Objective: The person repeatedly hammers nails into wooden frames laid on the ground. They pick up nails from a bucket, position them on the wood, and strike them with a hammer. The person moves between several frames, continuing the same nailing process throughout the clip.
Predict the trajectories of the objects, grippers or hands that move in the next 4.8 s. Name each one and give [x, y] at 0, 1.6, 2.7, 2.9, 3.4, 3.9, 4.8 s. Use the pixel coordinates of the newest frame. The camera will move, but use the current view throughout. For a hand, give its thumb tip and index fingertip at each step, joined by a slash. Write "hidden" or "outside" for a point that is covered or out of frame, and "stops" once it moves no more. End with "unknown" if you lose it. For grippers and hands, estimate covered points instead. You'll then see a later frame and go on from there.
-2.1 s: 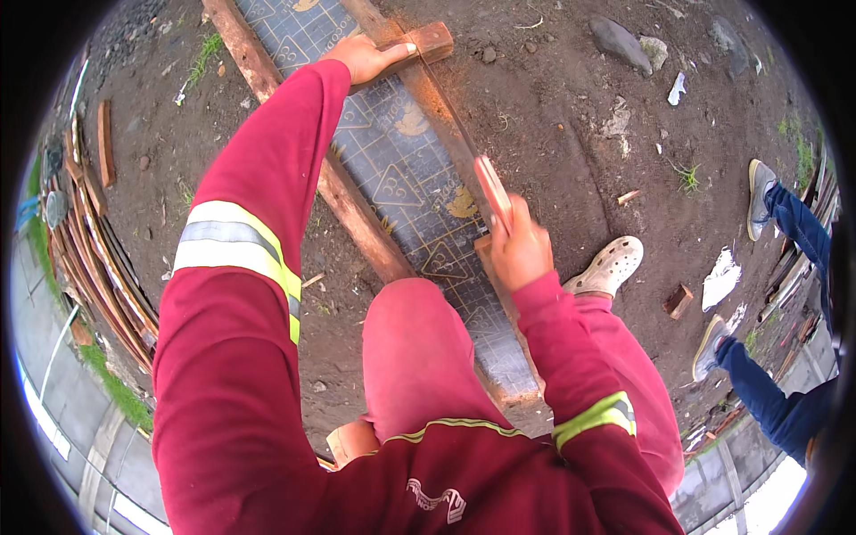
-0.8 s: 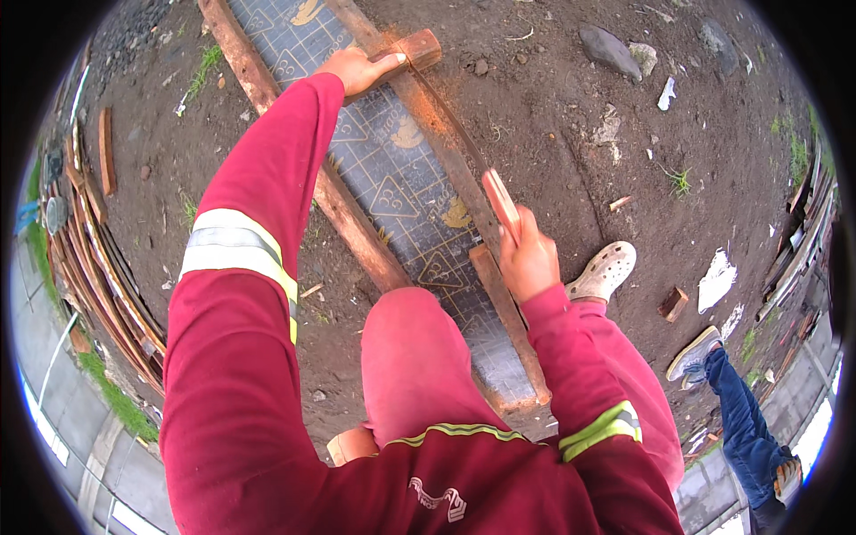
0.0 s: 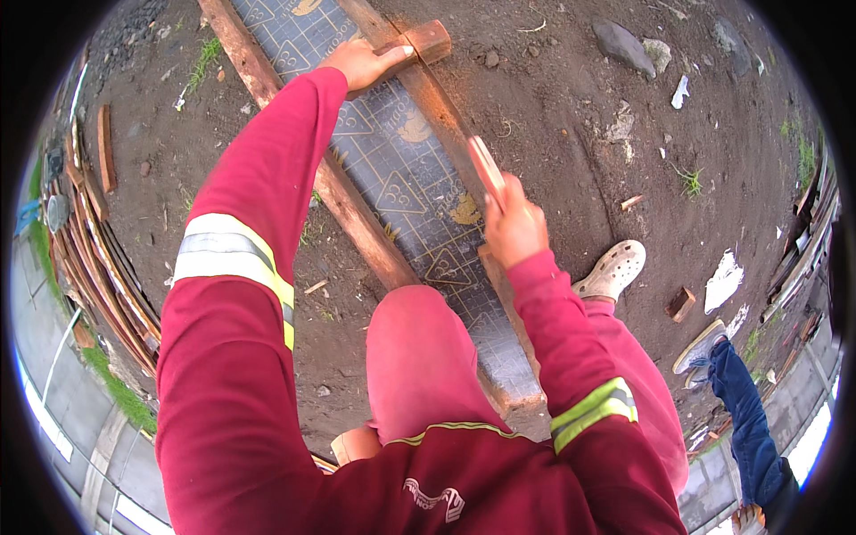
hand saw with wooden handle: [464, 126] [694, 418] outside outside [562, 522] [568, 503] [570, 505]
short wooden block: [388, 58] outside outside outside outside outside outside
left hand: [410, 53]/[368, 59] outside outside outside outside outside [392, 523]/[381, 504]
right hand: [497, 209]/[503, 185] [677, 439]/[682, 429] outside/[541, 529] [543, 534]/[540, 529] [582, 512]/[583, 502] [562, 510]/[563, 500] [556, 507]/[567, 502]

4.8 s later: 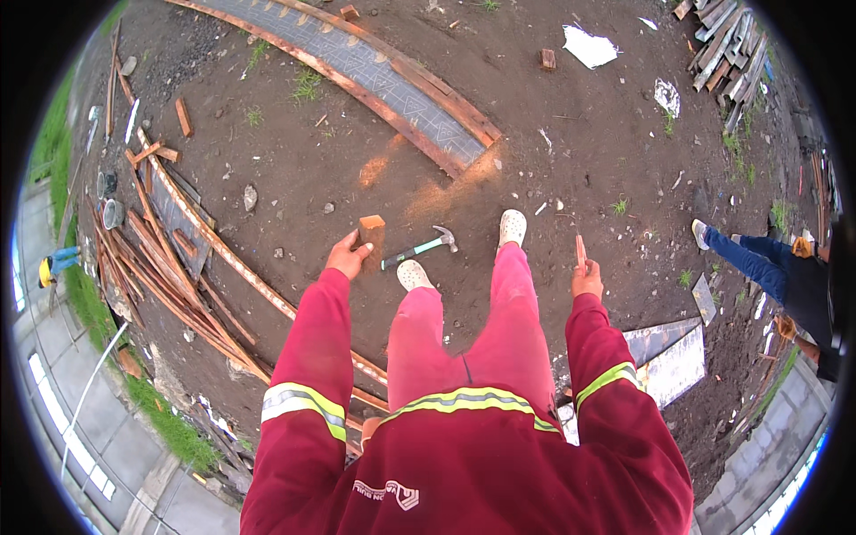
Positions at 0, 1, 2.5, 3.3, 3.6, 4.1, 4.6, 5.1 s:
hand saw with wooden handle: [579, 241] [543, 168] stops
short wooden block: [370, 241] [468, 156] stops
claw hammer with green handle: [420, 249] [420, 249] [493, 205] [480, 174] [488, 198] [496, 175] [495, 168] [475, 157]
left hand: [368, 245]/[359, 229] [467, 157]/[461, 147] [421, 357]/[409, 345] [420, 352]/[412, 342] [424, 340]/[411, 332] [423, 348]/[411, 340] [428, 347]/[416, 339] [432, 350]/[419, 342]
right hand: [576, 269]/[586, 263] [533, 208]/[547, 198] [491, 220]/[494, 227] [482, 184]/[489, 192] [486, 208]/[483, 219] [494, 178]/[485, 179] [491, 181]/[493, 188] [481, 169]/[487, 172]

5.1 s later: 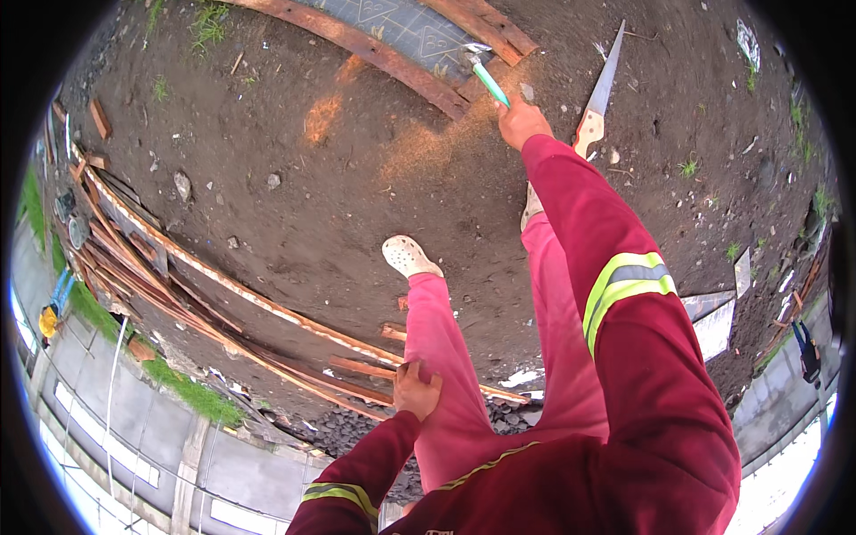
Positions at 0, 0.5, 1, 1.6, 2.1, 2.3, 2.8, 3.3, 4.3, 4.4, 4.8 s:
claw hammer with green handle: [492, 86] [491, 87] [479, 86] [626, 205] [693, 301] [660, 390] [554, 478] [650, 488] [666, 307] [684, 295] [594, 198]
metal nail: hidden hidden hidden hidden hidden hidden hidden hidden hidden [495, 118] [505, 35]
left hand: [436, 376]/[418, 360] [434, 373]/[418, 358] [438, 374]/[422, 360] [394, 379]/[373, 361] [343, 503]/[330, 489] [302, 480]/[289, 467] [233, 455]/[221, 440] [405, 531]/[411, 514] [525, 197]/[528, 193] [495, 116]/[495, 112] [505, 39]/[499, 39]
right hand: [501, 102]/[510, 105] [499, 108]/[509, 108] [490, 105]/[501, 105] [627, 228]/[634, 235] [684, 318]/[693, 325] [640, 407]/[651, 409] [533, 503]/[543, 492] [605, 509]/[618, 497] [643, 330]/[646, 322] [656, 328]/[655, 320] [572, 238]/[567, 242]

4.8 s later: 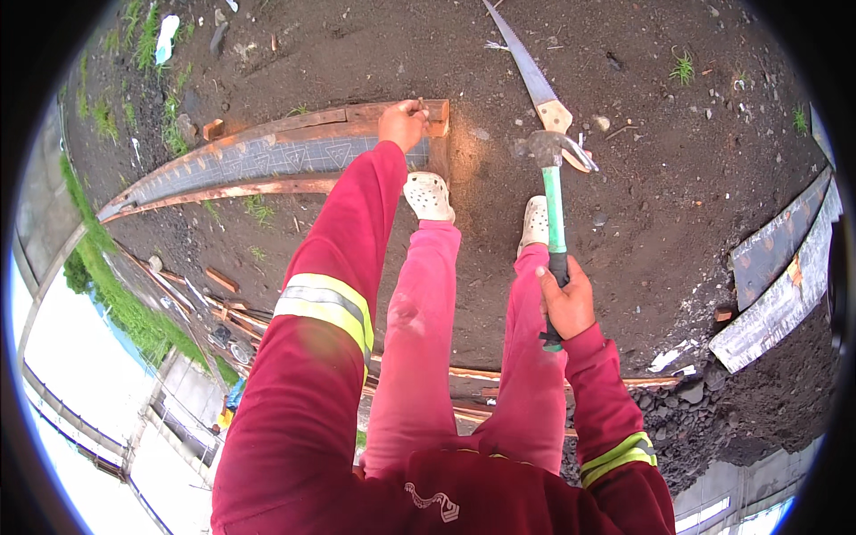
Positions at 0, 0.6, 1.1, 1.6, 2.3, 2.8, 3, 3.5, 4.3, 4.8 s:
claw hammer with green handle: [554, 214] [495, 130] [470, 135] [472, 123] [472, 102] [478, 73] [479, 67] [476, 180] [458, 97] [441, 49]
metal nail: [425, 107] [441, 117] [443, 119] [443, 121] hidden hidden hidden hidden hidden hidden
left hand: [426, 112]/[425, 112] [440, 116]/[438, 109] [442, 120]/[439, 115] [443, 119]/[441, 115] [428, 144]/[411, 102] [440, 148]/[412, 104] [439, 147]/[412, 103] unknown
right hand: [540, 268]/[545, 269] [489, 188]/[499, 188] [477, 178]/[491, 178] [475, 171]/[488, 170] [479, 150]/[494, 148] [480, 131]/[493, 130] [466, 126]/[480, 127] [456, 202]/[460, 209] [470, 145]/[485, 143] [444, 112]/[454, 105]

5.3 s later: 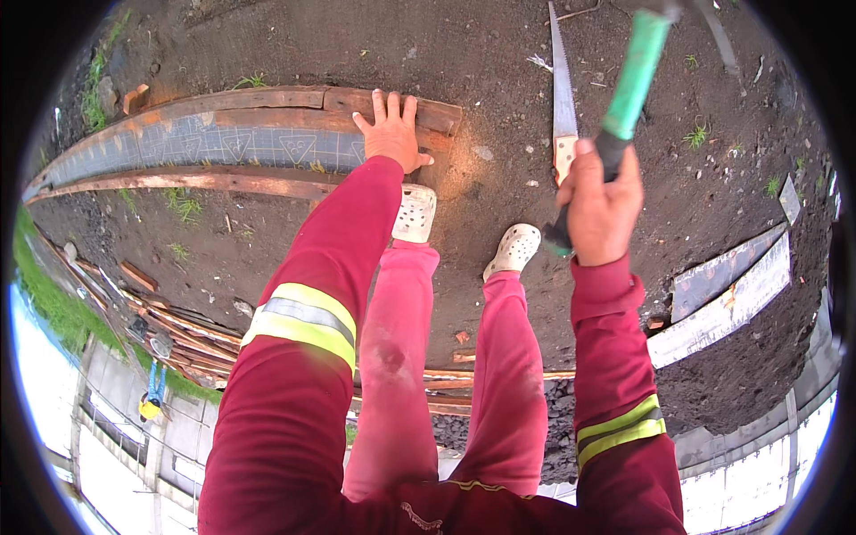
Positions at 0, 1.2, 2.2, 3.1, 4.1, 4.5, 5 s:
claw hammer with green handle: [633, 80] [607, 143] [510, 276] [373, 310] [378, 216] [367, 331] [363, 437]
left hand: [428, 157]/[408, 97] [425, 155]/[408, 97] [317, 306]/[281, 269] [257, 392]/[244, 335] [224, 395]/[211, 344] [172, 362]/[168, 321] [91, 471]/[83, 460]
right hand: [581, 150]/[585, 154] [531, 164]/[534, 166] [487, 305]/[490, 313] [362, 347]/[373, 331] [375, 253]/[387, 246] [351, 358]/[366, 351] [341, 443]/[343, 442]

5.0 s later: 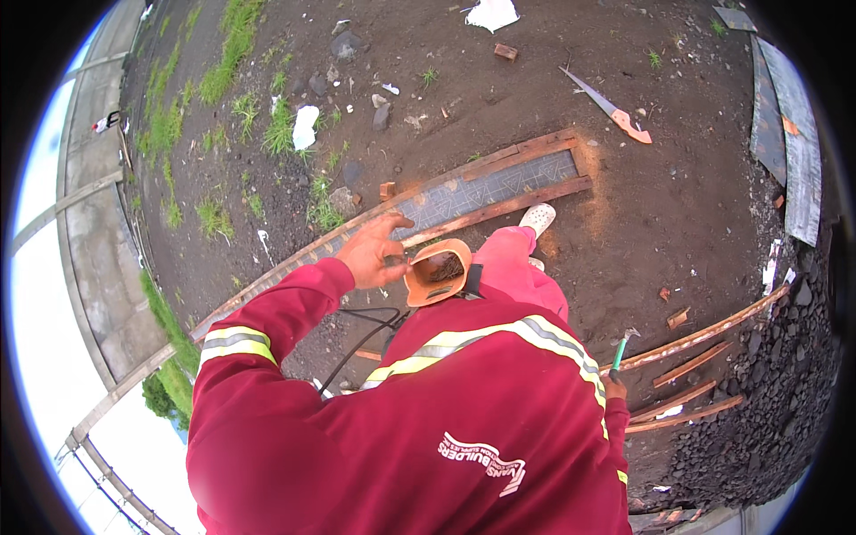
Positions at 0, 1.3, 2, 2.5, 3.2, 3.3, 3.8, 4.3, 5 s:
claw hammer with green handle: [619, 357] [503, 402] [586, 376] [594, 303] [560, 228] [562, 223] [574, 226] [573, 230] [576, 235]
metal nail: hidden hidden hidden [573, 269] [587, 183] [582, 181] [579, 178] stops
left hand: [405, 266]/[405, 254] [528, 257]/[539, 241] [541, 339]/[548, 330] [573, 273]/[567, 269] [590, 183]/[589, 178] [586, 182]/[584, 180] [583, 179]/[581, 177] stops
right hand: [604, 371]/[604, 376] [459, 405]/[469, 403] [553, 359]/[559, 362] [575, 275]/[575, 280] [546, 216]/[543, 217] [548, 212]/[545, 212] [563, 211]/[558, 214] [565, 209]/[561, 212] [569, 216]/[564, 218]

